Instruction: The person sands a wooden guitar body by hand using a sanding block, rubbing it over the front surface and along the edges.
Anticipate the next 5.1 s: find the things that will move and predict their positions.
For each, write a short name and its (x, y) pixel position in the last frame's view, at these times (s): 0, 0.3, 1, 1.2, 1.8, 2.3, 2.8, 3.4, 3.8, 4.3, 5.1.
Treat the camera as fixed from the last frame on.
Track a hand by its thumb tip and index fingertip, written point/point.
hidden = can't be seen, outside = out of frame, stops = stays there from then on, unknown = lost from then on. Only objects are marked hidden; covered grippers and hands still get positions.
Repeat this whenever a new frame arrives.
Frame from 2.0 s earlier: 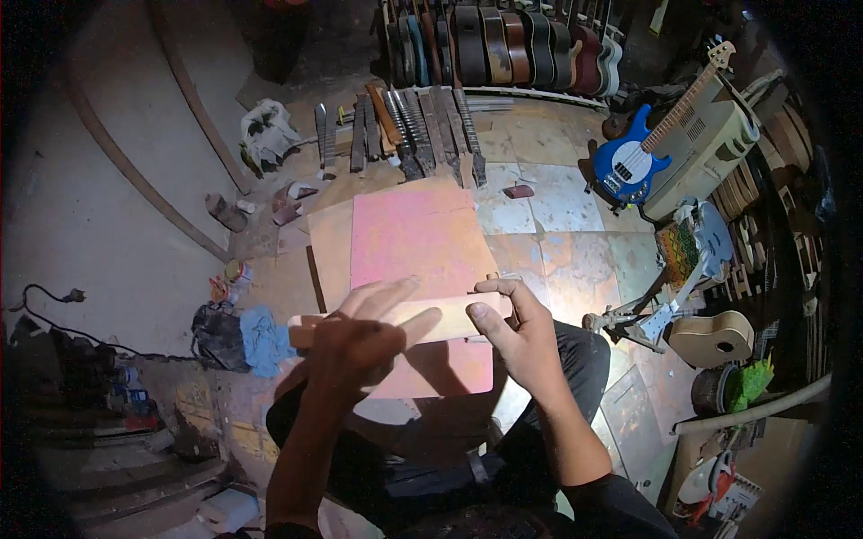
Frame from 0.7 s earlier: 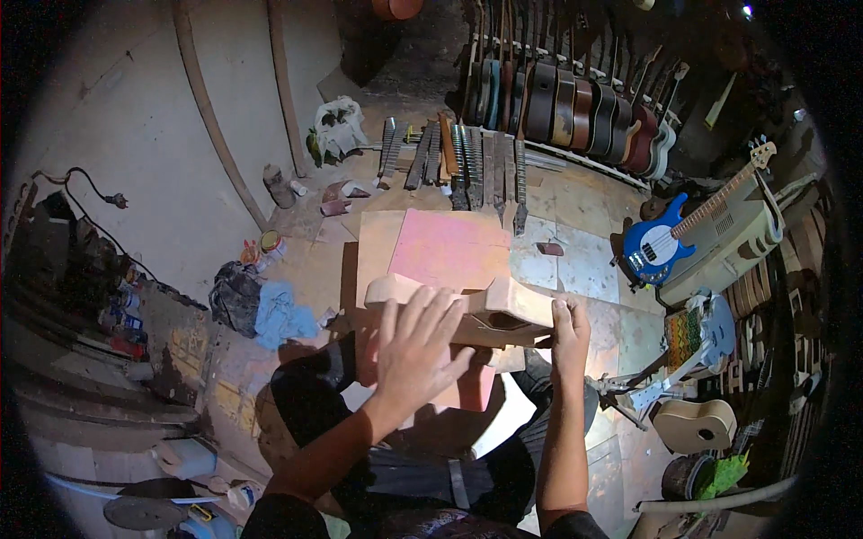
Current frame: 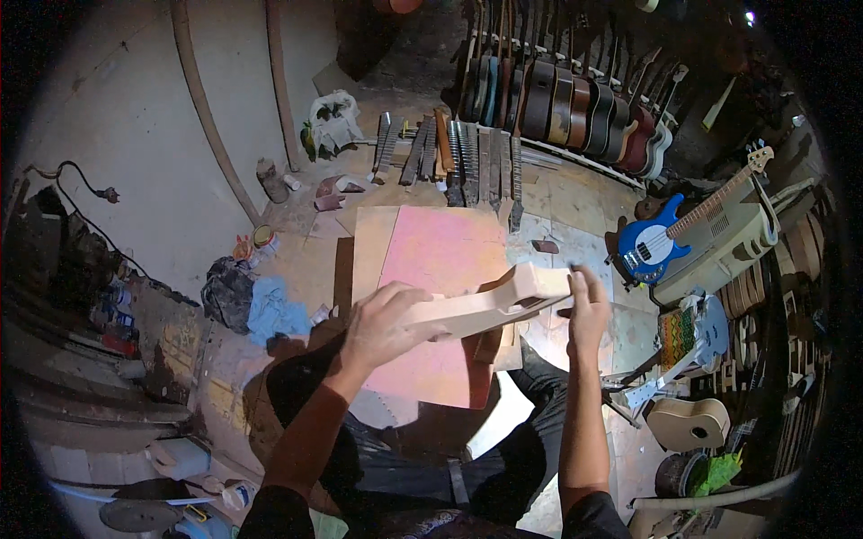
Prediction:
unfinished wooden guitar body: (479, 307) (473, 311) (488, 324) (493, 323) (487, 328) (492, 330) (488, 332) (482, 325) (455, 333) (455, 334) (477, 341)
piece of sandpaper: (573, 275) (559, 283) (521, 304) (510, 310) (511, 314) (512, 317) (512, 311) (511, 304) (511, 300) hidden hidden
left hand: (439, 333)/(424, 301) (465, 340)/(462, 310) (475, 347)/(473, 302) (481, 347)/(479, 305) (472, 360)/(460, 309) (476, 361)/(471, 314) (472, 364)/(469, 326) (478, 349)/(474, 320) (458, 358)/(425, 322) (432, 355)/(399, 321) (386, 322)/(402, 324)
right hand: (577, 277)/(576, 265) (543, 343)/(543, 308) (500, 368)/(495, 329) (514, 358)/(510, 317) (504, 365)/(498, 327) (512, 365)/(506, 328) (521, 361)/(510, 324) (499, 371)/(495, 330) (523, 342)/(515, 302) (531, 349)/(528, 301) (572, 346)/(571, 326)

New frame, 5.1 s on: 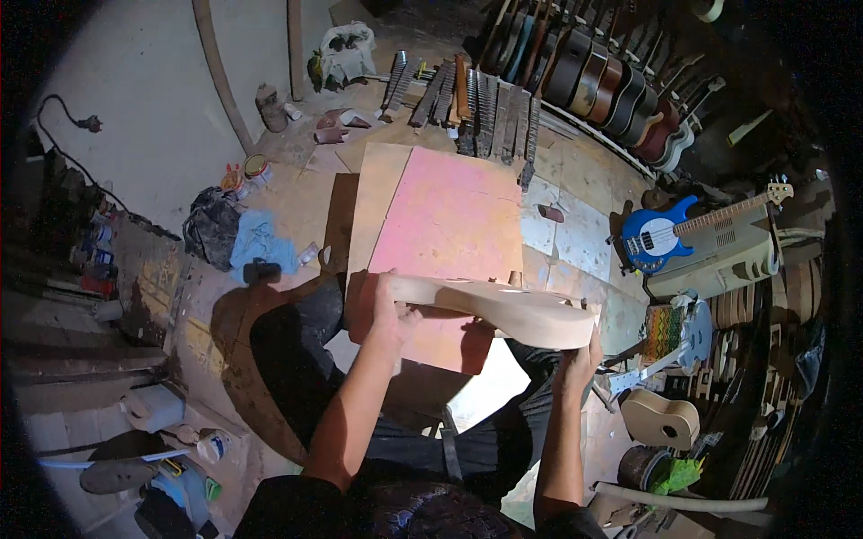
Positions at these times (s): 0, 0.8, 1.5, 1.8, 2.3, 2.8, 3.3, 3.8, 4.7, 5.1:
unfinished wooden guitar body: (488, 306) (417, 250) (468, 272) (467, 273) (488, 296) (479, 269) (399, 232) (406, 277) (413, 258) (413, 258)
piece of sandpaper: hidden (479, 301) (474, 256) (548, 282) (526, 273) (505, 266) (494, 326) (498, 335) (454, 319) (461, 306)
left hand: (391, 272)/(406, 275) (368, 293)/(351, 269) (454, 305)/(440, 269) (445, 307)/(429, 272) (464, 326)/(456, 293) (440, 297)/(414, 258) (367, 228)/(355, 233) (366, 252)/(362, 258) (439, 312)/(436, 308) (439, 300)/(438, 300)
right hand: (585, 328)/(586, 307) (479, 320)/(482, 290) (502, 309)/(491, 271) (546, 330)/(542, 291) (523, 301)/(519, 254) (497, 316)/(496, 277) (493, 342)/(490, 331) (495, 347)/(493, 343) (504, 305)/(522, 310) (512, 312)/(521, 301)

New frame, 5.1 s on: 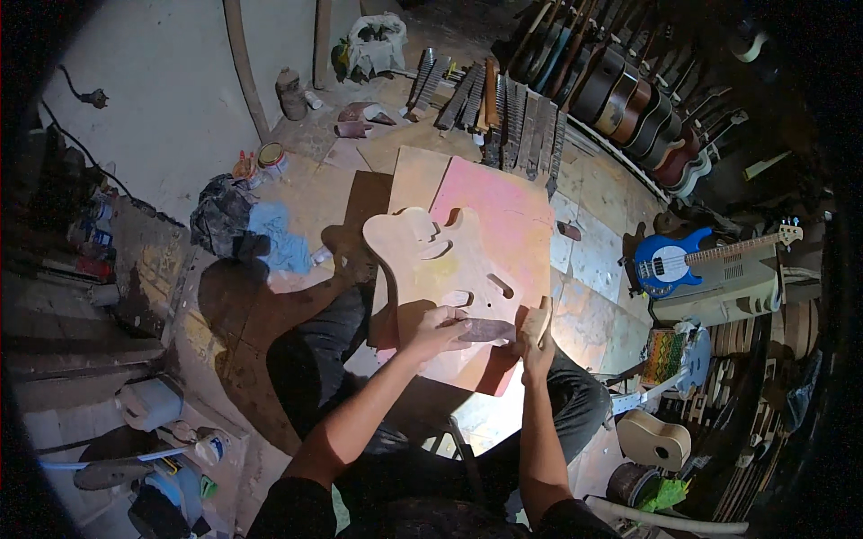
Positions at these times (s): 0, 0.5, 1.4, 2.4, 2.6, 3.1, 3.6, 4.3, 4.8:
unfinished wooden guitar body: (445, 276) (445, 276) (445, 276) (443, 287) (437, 285) (441, 284) (441, 289) (514, 310) (503, 324)
piece of sandpaper: (487, 330) (487, 339) (489, 346) (504, 346) (492, 341) (509, 338) (515, 325) (519, 314) (585, 346)
wooden sanding block: (534, 326) (484, 360) (483, 364) (500, 365) (490, 362) (506, 357) (513, 346) (533, 334) (601, 365)
pink mat: (477, 261) (477, 261) (477, 261) (477, 261) (477, 261) (477, 261) (477, 261) (477, 261) (451, 289)
left hand: (466, 324)/(463, 321) (471, 331)/(465, 326) (471, 329)/(444, 310) (388, 264)/(374, 255) (396, 277)/(383, 264) (372, 239)/(353, 241) (388, 243)/(373, 214) (509, 306)/(506, 254) (513, 332)/(481, 302)
right hand: (528, 333)/(538, 322) (481, 362)/(480, 343) (510, 337)/(478, 332) (517, 344)/(499, 340) (511, 339)/(492, 334) (524, 336)/(509, 328) (530, 321)/(514, 317) (531, 305)/(519, 308) (579, 364)/(595, 347)

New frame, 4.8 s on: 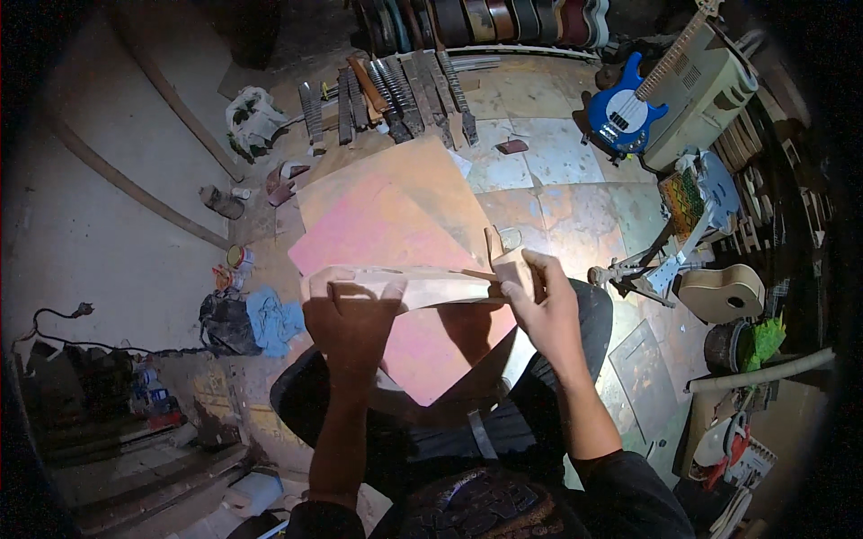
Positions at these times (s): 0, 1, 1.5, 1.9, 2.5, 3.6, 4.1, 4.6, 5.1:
unfinished wooden guitar body: (418, 287) (416, 311) (408, 319) (405, 307) (398, 278) (387, 278) stops
piece of sandpaper: (510, 261) (471, 279) (550, 285) (534, 288) (502, 246) (415, 311) (409, 302) (390, 278) (374, 257)
wooden sanding block: (516, 276) (477, 288) (559, 312) (543, 311) (504, 260) (421, 312) (416, 304) (396, 279) (380, 257)
left hand: (399, 295)/(351, 289) (415, 346)/(372, 333) (329, 366)/(311, 340) (338, 406)/(318, 362) (362, 333)/(347, 322) (357, 283)/(345, 277) stops
right hand: (510, 283)/(527, 254) (470, 307)/(489, 275) (565, 282)/(551, 281) (547, 280)/(533, 276) (498, 249)/(500, 246) (409, 309)/(415, 301) (415, 313)/(414, 297) (399, 294)/(391, 279) (389, 279)/(383, 260)

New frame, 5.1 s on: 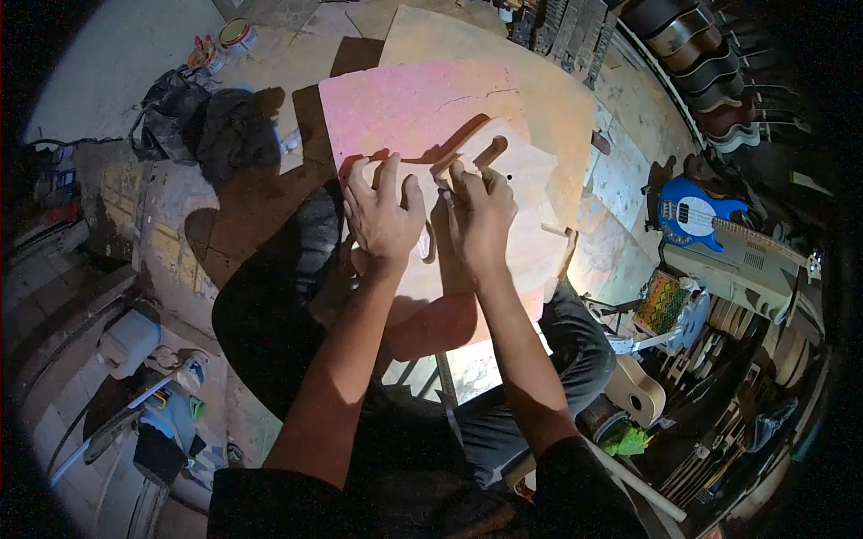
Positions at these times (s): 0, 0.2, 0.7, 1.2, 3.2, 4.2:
piece of sandpaper: (453, 170) (447, 265) (451, 234) (455, 187) (447, 230) (431, 227)
wooden sanding block: (461, 177) (455, 271) (458, 242) (461, 195) (455, 237) (440, 234)
left hand: (410, 181)/(394, 156) (408, 183)/(391, 158) (410, 179)/(395, 155) (409, 180)/(393, 156) (399, 181)/(391, 155) (392, 179)/(395, 157)
right hand: (453, 211)/(462, 183) (447, 272)/(459, 252) (454, 251)/(463, 229) (458, 220)/(464, 194) (448, 254)/(453, 233) (441, 259)/(441, 237)

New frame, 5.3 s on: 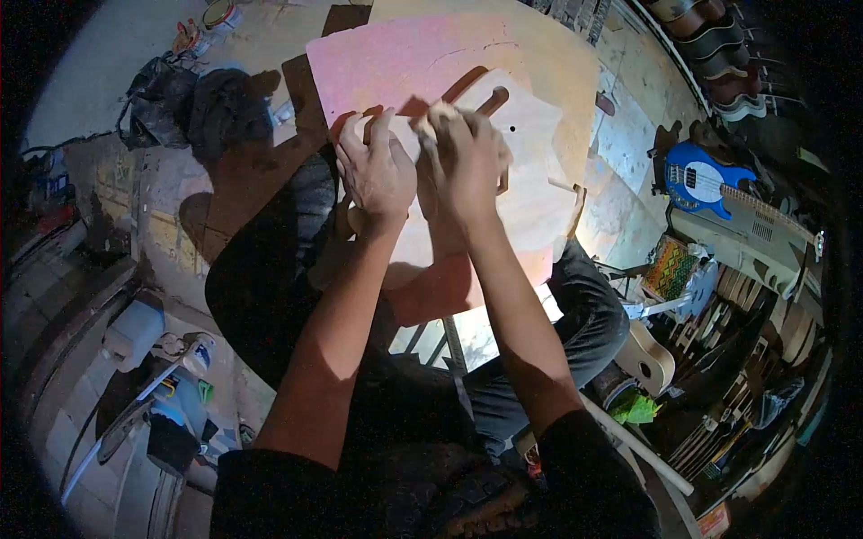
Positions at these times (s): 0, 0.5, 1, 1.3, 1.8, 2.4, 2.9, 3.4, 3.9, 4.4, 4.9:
piece of sandpaper: (429, 124) (442, 130) (441, 212) (487, 56) (539, 276) (530, 275) (531, 285) (521, 290) (509, 272) (497, 281) (498, 283)
wooden sanding block: (437, 131) (449, 137) (449, 218) (495, 64) (539, 284) (528, 284) (522, 304) (510, 307) (508, 302) (501, 311) (502, 310)
pink mat: (426, 146) (426, 146) (426, 146) (430, 154) (447, 163) (459, 173) stops
left hand: (387, 136)/(388, 111) (388, 139)/(386, 112) (387, 141)/(383, 115) (398, 136)/(388, 112) (449, 195)/(397, 118) (438, 175)/(384, 115) (438, 170)/(383, 113) (510, 293)/(516, 271) (486, 282)/(482, 270) (478, 279)/(488, 267) (480, 279)/(493, 266)
right hand: (436, 165)/(438, 140) (447, 174)/(453, 153) (448, 223)/(450, 202) (482, 77)/(497, 59) (536, 286)/(546, 269) (525, 287)/(534, 271) (547, 291)/(530, 272) (541, 289)/(513, 274) (549, 286)/(507, 269) (539, 288)/(488, 283) (530, 285)/(498, 277)

